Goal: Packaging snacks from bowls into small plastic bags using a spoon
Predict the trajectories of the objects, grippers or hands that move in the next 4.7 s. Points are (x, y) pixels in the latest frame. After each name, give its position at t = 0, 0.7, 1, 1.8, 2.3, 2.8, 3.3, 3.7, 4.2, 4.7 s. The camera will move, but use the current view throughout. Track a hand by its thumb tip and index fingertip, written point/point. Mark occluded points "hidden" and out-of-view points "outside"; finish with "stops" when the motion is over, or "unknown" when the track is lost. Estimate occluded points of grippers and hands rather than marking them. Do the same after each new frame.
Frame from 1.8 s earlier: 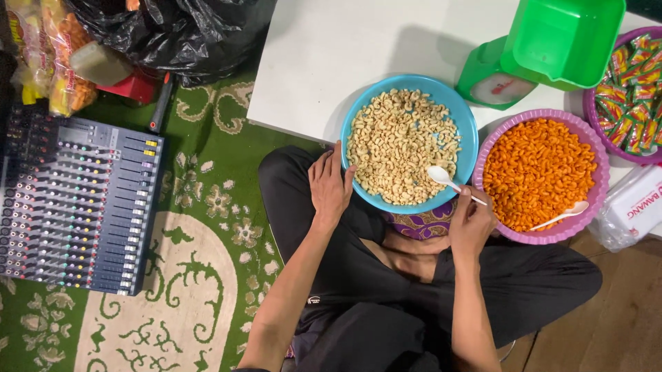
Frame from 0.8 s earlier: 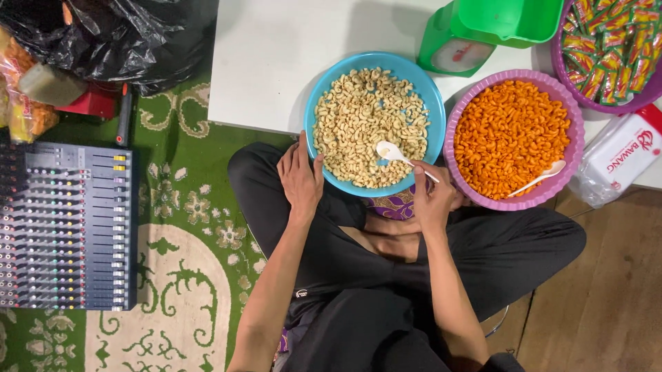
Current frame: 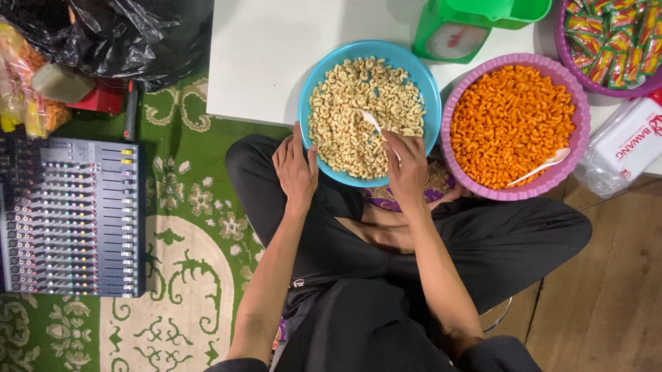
white plastic spoon: (379, 129) (372, 152) (373, 138) (402, 164) (395, 152) (408, 145) (422, 150) stops
left hand: (309, 139)/(300, 131) (310, 144)/(298, 131) (314, 146)/(297, 130) (318, 148)/(297, 127) (319, 149)/(297, 127) (316, 147)/(300, 128) (300, 155)/(304, 148) (390, 207)/(385, 218) (380, 286)/(379, 272) (378, 262)/(371, 273)
right hand: (389, 144)/(382, 133) (386, 156)/(378, 151) (385, 140)/(376, 134) (409, 166)/(403, 165) (407, 172)/(399, 162) (412, 158)/(430, 139) (462, 193)/(460, 195) (479, 215)/(479, 220) (419, 303)/(415, 287) (424, 279)/(421, 283)

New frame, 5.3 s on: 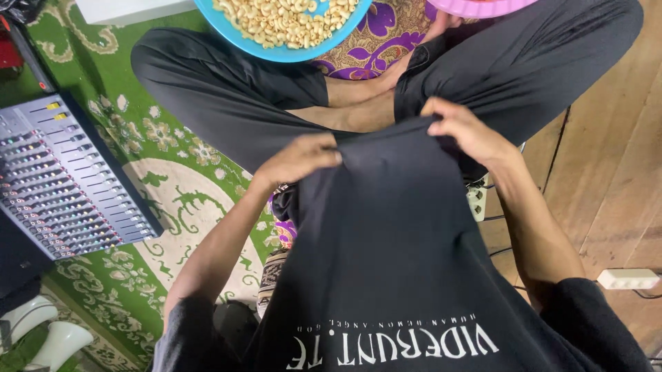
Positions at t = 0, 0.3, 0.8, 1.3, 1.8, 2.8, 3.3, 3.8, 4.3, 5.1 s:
left hand: (338, 158)/(338, 155) (330, 114)/(322, 122) (293, 179)/(283, 181) (262, 204)/(259, 200) (291, 135)/(278, 117) (353, 114)/(353, 112) (344, 61)/(344, 53) (290, 6)/(288, 2) (248, 13)/(250, 13) (235, 23)/outside
right hand: (430, 129)/(419, 126) (404, 116)/(402, 109) (442, 162)/(457, 169) (472, 182)/(463, 171) (432, 70)/(440, 66) (416, 90)/(420, 91) (412, 51)/(410, 45) outside outside outside

